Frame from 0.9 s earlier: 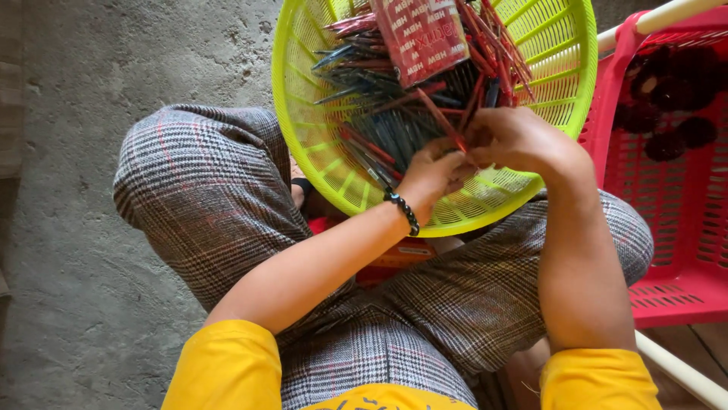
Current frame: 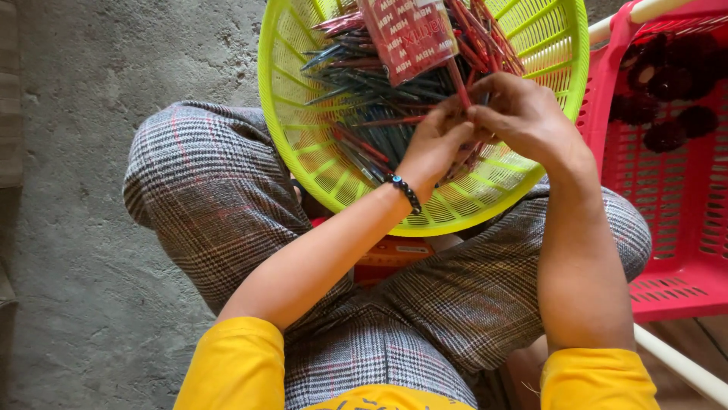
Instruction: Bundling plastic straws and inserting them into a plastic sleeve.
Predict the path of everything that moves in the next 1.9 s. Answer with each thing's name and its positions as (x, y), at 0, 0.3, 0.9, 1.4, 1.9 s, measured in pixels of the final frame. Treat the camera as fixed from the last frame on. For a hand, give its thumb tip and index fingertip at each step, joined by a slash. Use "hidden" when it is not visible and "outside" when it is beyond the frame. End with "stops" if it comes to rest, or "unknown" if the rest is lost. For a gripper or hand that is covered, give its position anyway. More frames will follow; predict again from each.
red pen-like plastic straw: (457, 82) (453, 73) (448, 64) hidden hidden
left hand: (470, 124)/(467, 95) (449, 105)/(449, 81) (455, 103)/(447, 67) (455, 104)/(447, 65) (432, 113)/(427, 96)
right hand: (470, 110)/(471, 98) (465, 102)/(464, 81) (456, 73)/(458, 62) (468, 70)/(458, 60) (483, 89)/(469, 75)

